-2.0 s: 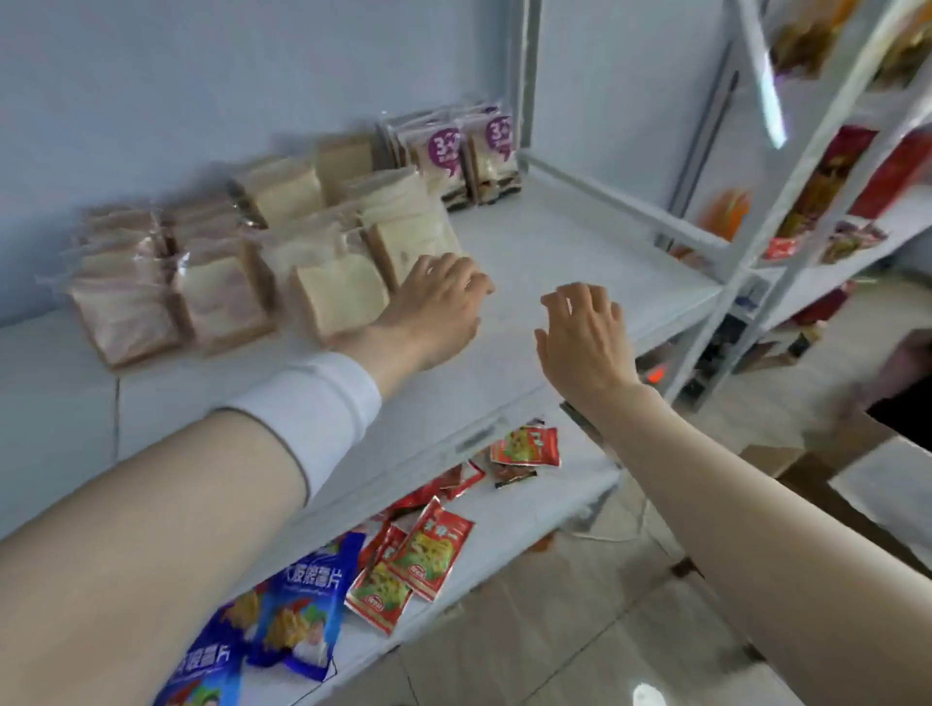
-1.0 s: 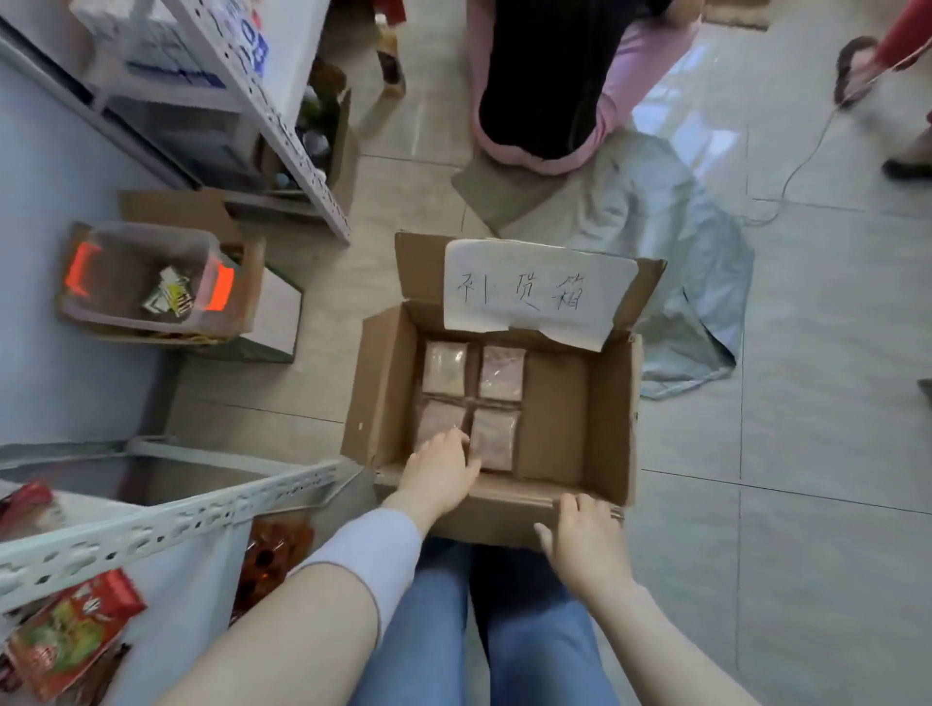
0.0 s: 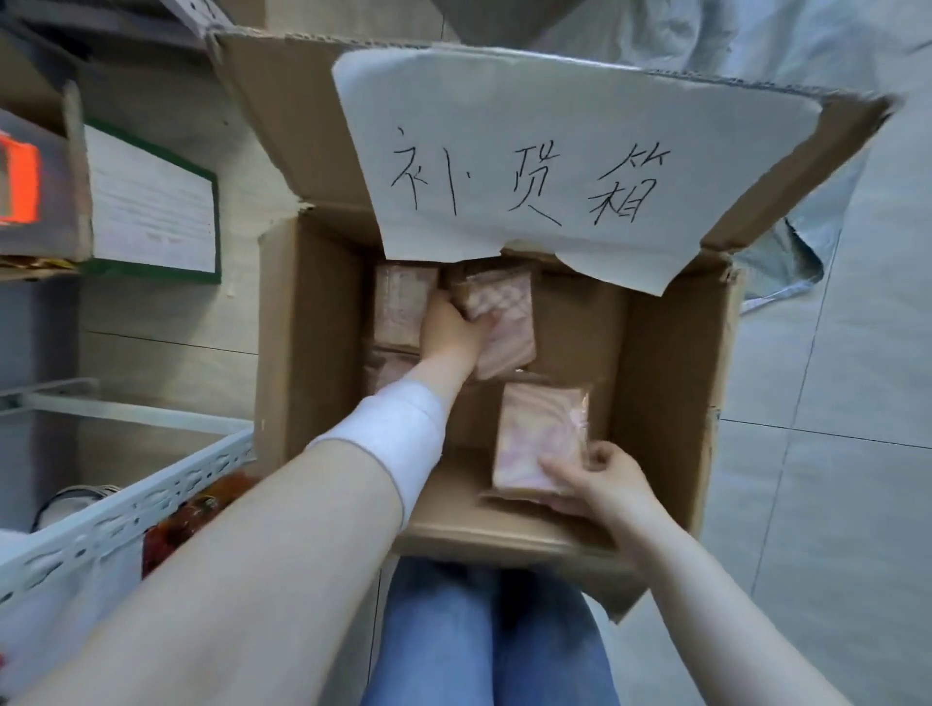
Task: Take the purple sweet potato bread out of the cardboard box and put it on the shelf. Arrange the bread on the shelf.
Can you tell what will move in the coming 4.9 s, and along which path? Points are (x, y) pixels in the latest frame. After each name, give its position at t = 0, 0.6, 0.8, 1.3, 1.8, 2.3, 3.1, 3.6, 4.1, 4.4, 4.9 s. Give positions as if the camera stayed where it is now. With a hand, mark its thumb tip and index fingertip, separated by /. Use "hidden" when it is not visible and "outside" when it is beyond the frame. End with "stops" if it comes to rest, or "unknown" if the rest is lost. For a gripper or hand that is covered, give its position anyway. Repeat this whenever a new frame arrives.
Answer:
wrapped purple swirl bread: (403, 304) (403, 304) (403, 304) (403, 304) (403, 304) (403, 304) (403, 304) (403, 304) (412, 300) (437, 308) (325, 474)
wrapped purple swirl bread: (390, 373) (390, 373) (390, 373) (390, 373) (390, 373) (390, 373) (390, 373) (390, 373) (424, 393) (432, 405) (526, 518)

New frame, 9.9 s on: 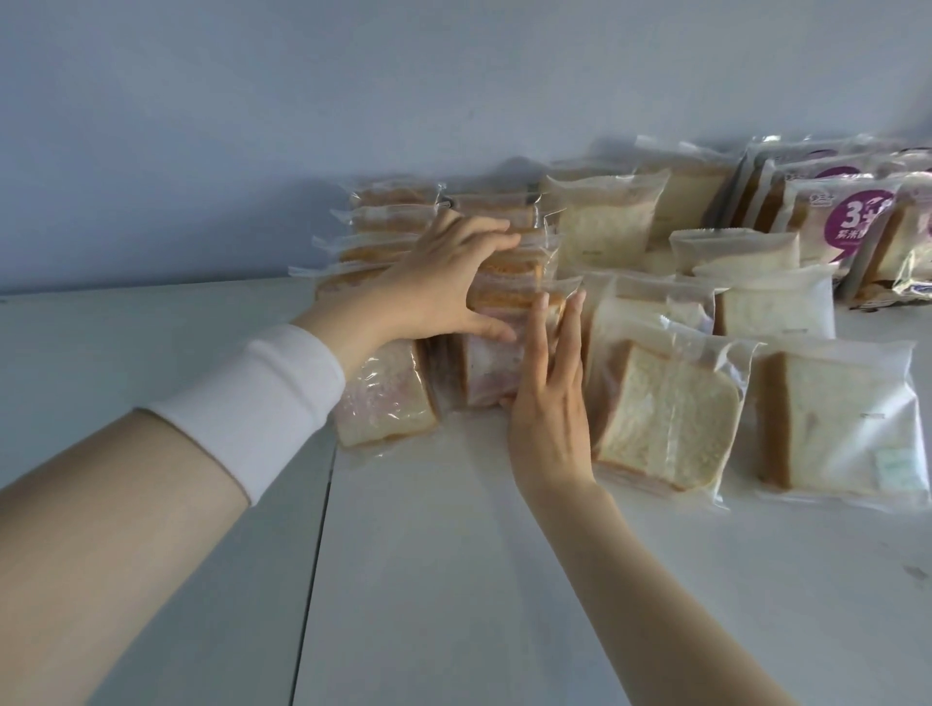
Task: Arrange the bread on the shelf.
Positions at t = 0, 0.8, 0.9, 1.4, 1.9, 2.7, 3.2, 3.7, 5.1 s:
wrapped purple swirl bread: (513, 287) (494, 277) stops
wrapped purple swirl bread: (384, 393) (384, 393) (375, 381) (393, 338) (391, 342) (399, 373) stops
wrapped purple swirl bread: (502, 357) (507, 348) (501, 349) (499, 340) (502, 345) (530, 377) stops
wrapped white bread: (673, 415) (673, 415) (673, 415) (673, 415) (673, 415) (673, 415) (651, 392) (632, 373) (626, 307)
wrapped white bread: (648, 310) (648, 310) (648, 310) (648, 310) (648, 310) (648, 310) (648, 310) (654, 276) (631, 222)
left hand: (515, 340)/(520, 228) (358, 339)/(237, 310) (367, 390)/(272, 369) (388, 349)/(325, 296) (385, 302)/(313, 271) (550, 286)/(513, 210) unknown
right hand: (550, 375)/(554, 298) (519, 387)/(558, 298) (518, 387)/(559, 298) (508, 390)/(531, 287) (482, 387)/(577, 323) (646, 429)/(712, 334) unknown

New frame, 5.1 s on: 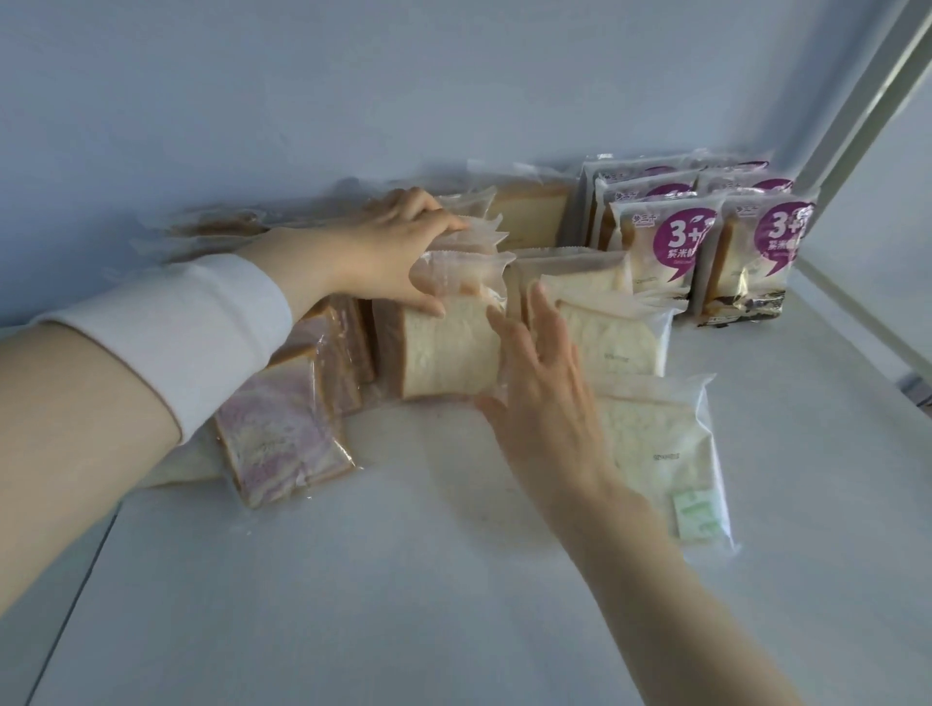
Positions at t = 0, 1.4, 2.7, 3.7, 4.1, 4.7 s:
wrapped white bread: (449, 338) (442, 351) (442, 351) (441, 340) (451, 341) (456, 368)
wrapped white bread with green sachet: (658, 459) (606, 383) (573, 330) (588, 341) (583, 341) (562, 329)
wrapped white bread: (612, 342) (588, 294) (546, 253) (562, 259) (560, 261) (553, 250)
left hand: (450, 314)/(469, 217) (644, 232)/(558, 236) (577, 229)/(556, 191) (442, 311)/(425, 258) (452, 304)/(447, 265) (430, 385)/(444, 255)
right hand: (484, 393)/(494, 301) (582, 400)/(634, 358) (558, 350)/(610, 294) (578, 366)/(627, 313) (571, 366)/(623, 315) (566, 372)/(612, 311)

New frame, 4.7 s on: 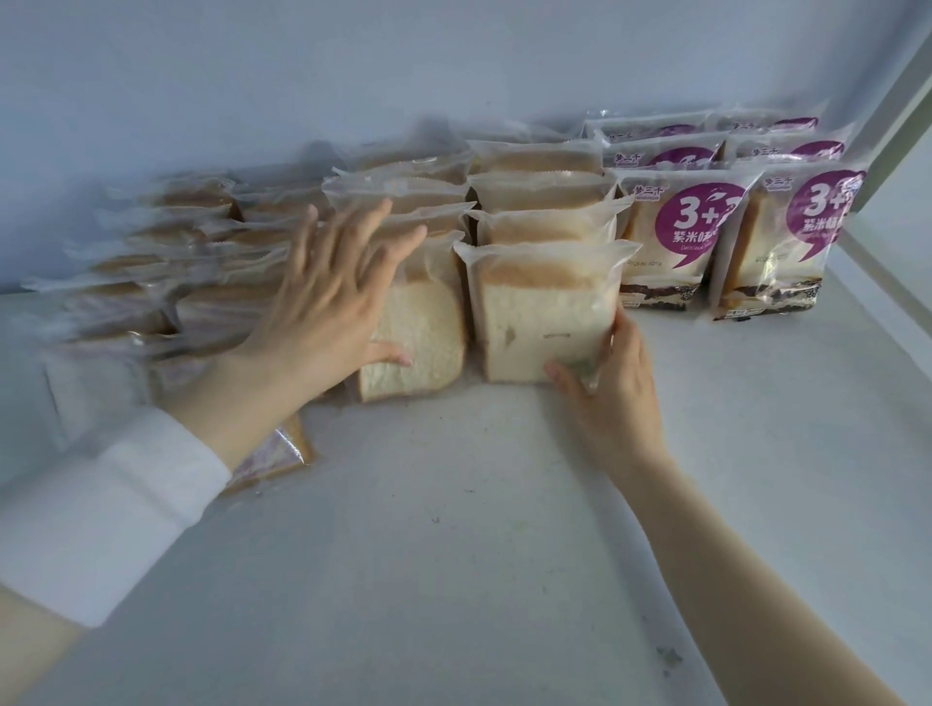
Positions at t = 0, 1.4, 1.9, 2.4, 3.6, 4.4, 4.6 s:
purple-label 3+2 bread pack: (679, 237) (679, 237) (649, 235) (668, 233) stops
purple-label 3+2 bread pack: (786, 240) (786, 240) (786, 240) (786, 240) (776, 231) (738, 252) (738, 252)
left hand: (398, 372)/(411, 231) (671, 281)/(665, 134) (675, 218)/(666, 154) (711, 208)/(704, 123) (799, 195)/(802, 106) (362, 340)/(350, 227) (357, 308)/(342, 247)
right hand: (550, 364)/(608, 297) (657, 326)/(697, 275) (662, 268)/(684, 248) (706, 268)/(726, 232) (749, 269)/(791, 217) (414, 422)/(457, 355) (396, 422)/(418, 375)

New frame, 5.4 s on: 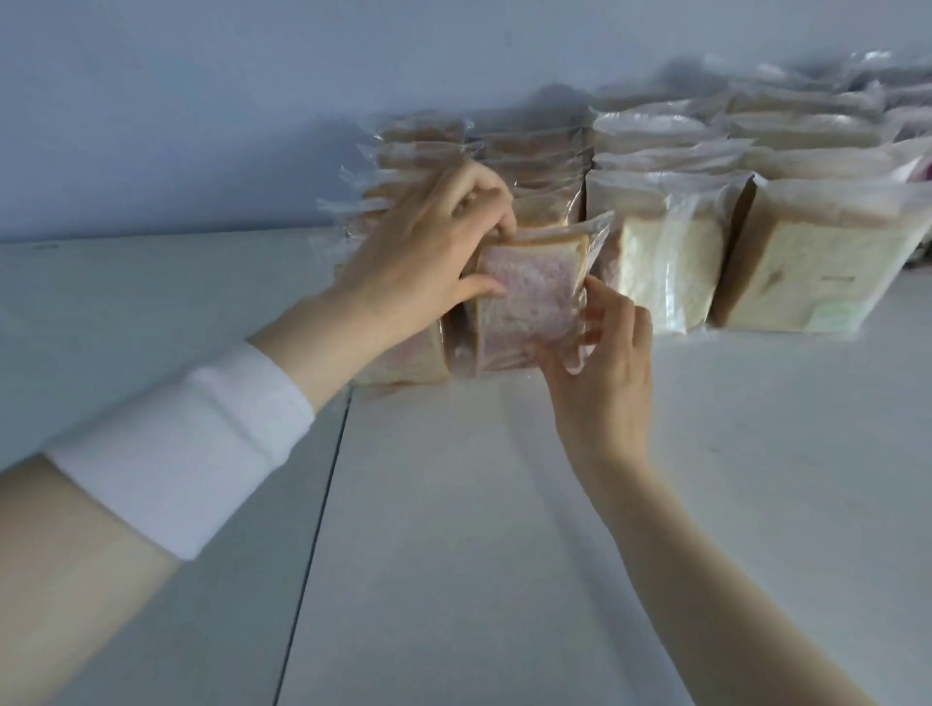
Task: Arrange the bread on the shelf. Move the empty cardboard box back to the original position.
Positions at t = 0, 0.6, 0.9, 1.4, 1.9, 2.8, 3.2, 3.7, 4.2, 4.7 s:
wrapped purple swirl bread: (405, 354) (392, 319) (406, 292) (410, 292) (371, 271) hidden hidden hidden hidden hidden
wrapped purple swirl bread: (530, 301) (528, 309) (521, 296) (521, 297) (526, 320) hidden hidden hidden hidden hidden
left hand: (499, 294)/(490, 234) (423, 357)/(309, 273) (436, 335)/(342, 258) (442, 344)/(343, 254) (456, 373)/(465, 279) outside outside outside outside outside
right hand: (538, 343)/(581, 281) (515, 356)/(588, 268) (512, 343)/(587, 248) (511, 345)/(589, 256) (583, 376)/(637, 297) unknown

